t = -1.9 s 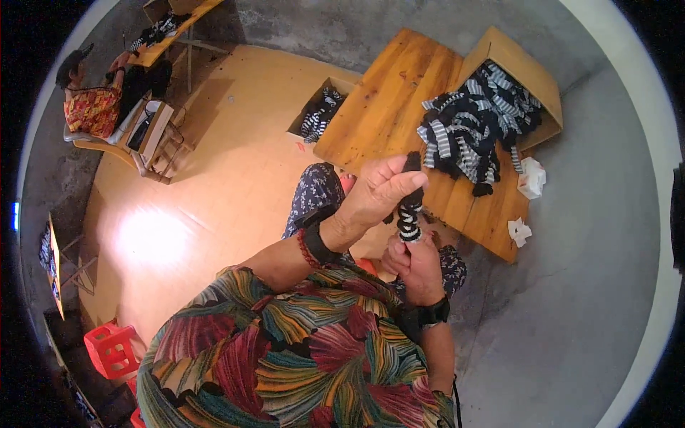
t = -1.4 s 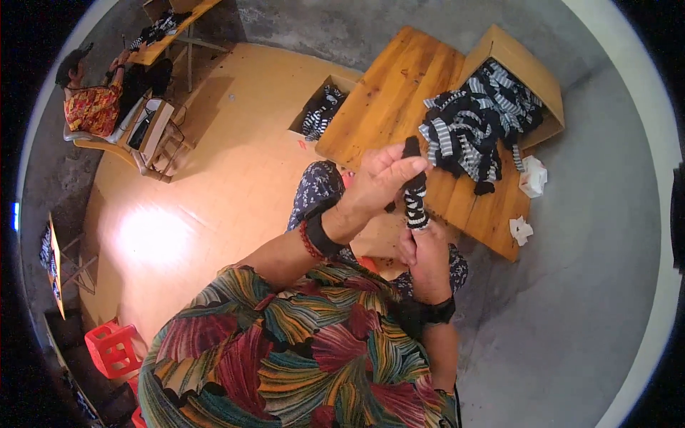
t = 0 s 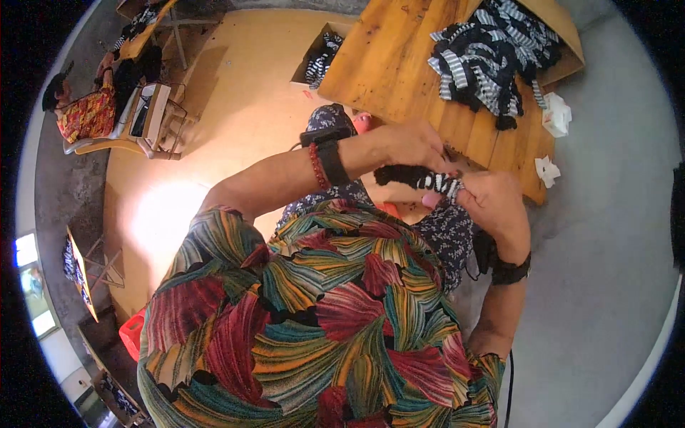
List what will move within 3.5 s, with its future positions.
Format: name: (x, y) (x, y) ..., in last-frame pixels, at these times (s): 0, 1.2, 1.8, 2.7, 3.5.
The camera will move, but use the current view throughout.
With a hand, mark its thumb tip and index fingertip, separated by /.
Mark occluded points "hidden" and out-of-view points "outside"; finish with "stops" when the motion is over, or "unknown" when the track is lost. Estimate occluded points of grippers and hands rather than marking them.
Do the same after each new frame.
black-and-white striped fabric leg with black foot: (422, 179) (434, 144) (434, 138) (432, 135) (444, 133)
left hand: (443, 166)/(430, 165) (419, 117)/(419, 114) (430, 90)/(451, 102) (424, 85)/(436, 92) (419, 124)/(423, 120)
right hand: (463, 190)/(471, 193) (434, 180)/(430, 194) (439, 175)/(434, 192) (439, 169)/(432, 187) (447, 169)/(440, 184)

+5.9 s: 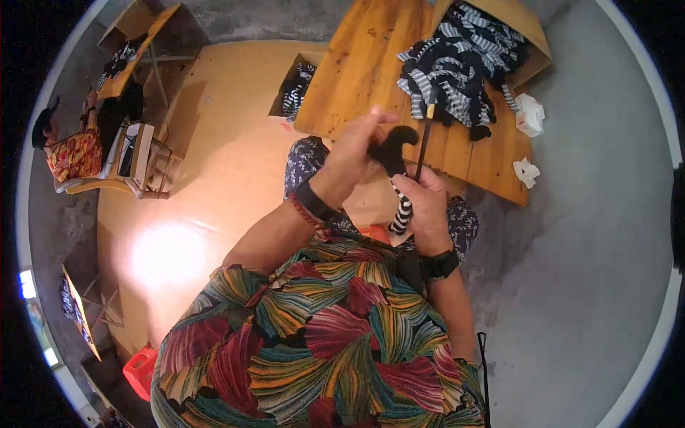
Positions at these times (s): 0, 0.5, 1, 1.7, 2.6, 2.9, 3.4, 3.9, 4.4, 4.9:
black-and-white striped fabric leg with black foot: (398, 179) (397, 176) (320, 130) hidden hidden hidden hidden hidden hidden hidden
black-and-white striped fabric leg with black foot: hidden hidden hidden hidden (403, 151) (403, 161) (400, 172) (404, 170) (404, 180) (398, 183)
thin black stick with gold band: (424, 148) (407, 155) (406, 169) (443, 125) (411, 128) (415, 138) (409, 143) (407, 145) stops
left hand: (387, 119)/(398, 128) (392, 148)/(399, 144) (317, 91)/(315, 99) (290, 91)/(291, 90) (400, 149)/(403, 148) (399, 160)/(403, 159) (395, 165)/(399, 166) (399, 174)/(402, 173) (399, 175)/(401, 176) (389, 175)/(393, 175)
right hand: (397, 180)/(395, 172) (395, 188)/(394, 185) (403, 200)/(402, 199) (435, 138)/(438, 136) (410, 151)/(406, 159) (411, 162)/(406, 169) (406, 170)/(405, 178) (409, 175)/(409, 184) (409, 177)/(407, 185) (406, 181)/(405, 188)

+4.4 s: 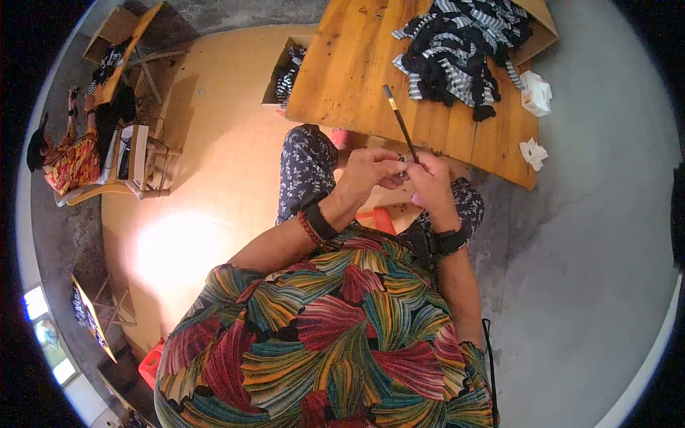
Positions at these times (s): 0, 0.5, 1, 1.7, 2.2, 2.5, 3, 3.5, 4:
black-and-white striped fabric leg with black foot: (402, 166) (397, 169) (392, 169) (386, 152) (383, 171) (380, 168) (379, 155) (388, 152) (385, 146)
thin black stick with gold band: (405, 132) (405, 133) (400, 138) (403, 135) (396, 144) (383, 142) (397, 133) (390, 138) (423, 137)
left hand: (397, 161)/(400, 161) (387, 161)/(391, 161) (389, 166)/(390, 165) (391, 170)/(386, 168) (379, 168)/(385, 164) (374, 161)/(376, 163) (377, 177)/(377, 175) (379, 160)/(378, 160) (375, 161)/(382, 156)
right hand: (408, 162)/(406, 170) (405, 166)/(405, 173) (399, 168)/(401, 174) (399, 167)/(397, 171) (392, 167)/(391, 171) (391, 170)/(395, 175) (393, 170)/(389, 173) (381, 172)/(384, 170) (396, 158)/(402, 164)

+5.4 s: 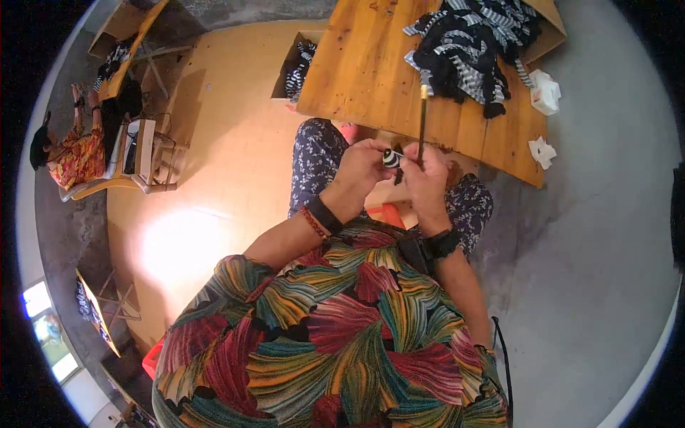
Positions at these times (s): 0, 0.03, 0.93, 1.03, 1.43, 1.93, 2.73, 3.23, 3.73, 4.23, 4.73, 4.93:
black-and-white striped fabric leg with black foot: (393, 159) (393, 159) (399, 166) (393, 161) (403, 159) (391, 165) (387, 171) (386, 170) (398, 149) (368, 113) (368, 113) (367, 106)
thin black stick with gold band: (422, 133) (419, 130) (426, 130) (419, 132) (415, 127) (419, 139) (409, 126) (403, 141) (421, 130) (406, 152) (404, 151) (402, 147)
left hand: (382, 151)/(385, 147) (383, 149)/(386, 145) (392, 165)/(401, 163) (391, 158)/(397, 157) (393, 152)/(399, 151) (385, 158)/(391, 155) (388, 159)/(392, 158) (393, 156)/(396, 152) (405, 160)/(413, 135) (353, 88)/(366, 82) (381, 100)/(377, 93) (385, 96)/(381, 90)
right hand: (406, 159)/(407, 152) (406, 157)/(407, 151) (410, 154)/(409, 143) (406, 158)/(406, 145) (419, 155)/(419, 139) (404, 170)/(405, 155) (406, 165)/(402, 146) (400, 177)/(396, 175) (410, 154)/(408, 152) (427, 176)/(423, 184) (416, 166)/(415, 178) (412, 161)/(409, 176)

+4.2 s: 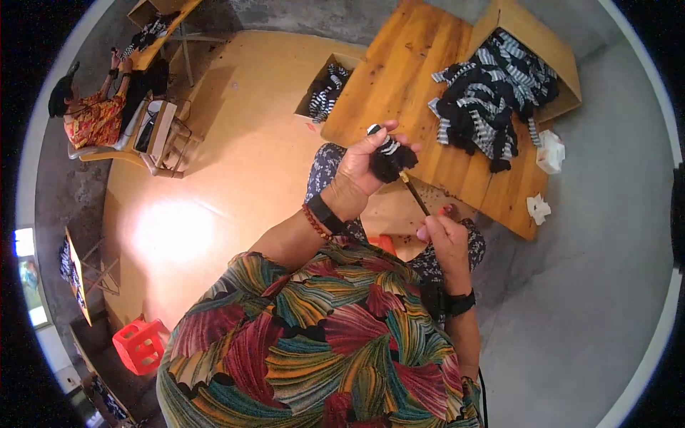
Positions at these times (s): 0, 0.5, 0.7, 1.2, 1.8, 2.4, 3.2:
black-and-white striped fabric leg with black foot: (390, 154) (389, 154) (390, 148) (386, 144) (395, 126) (406, 132) (406, 142)
thin black stick with gold band: (415, 195) (413, 193) (413, 189) (415, 179) (417, 165) (422, 173) (427, 183)
left hand: (382, 129)/(393, 125) (404, 145)/(401, 137) (408, 142)/(405, 136) (405, 136)/(405, 154) (384, 112)/(402, 96) (426, 149)/(431, 134) (430, 128)/(435, 115)
right hand: (430, 220)/(426, 225) (422, 209)/(418, 219) (419, 204)/(414, 216) (423, 194)/(424, 206) (423, 178)/(420, 197) (421, 176)/(414, 193) (427, 194)/(431, 207)

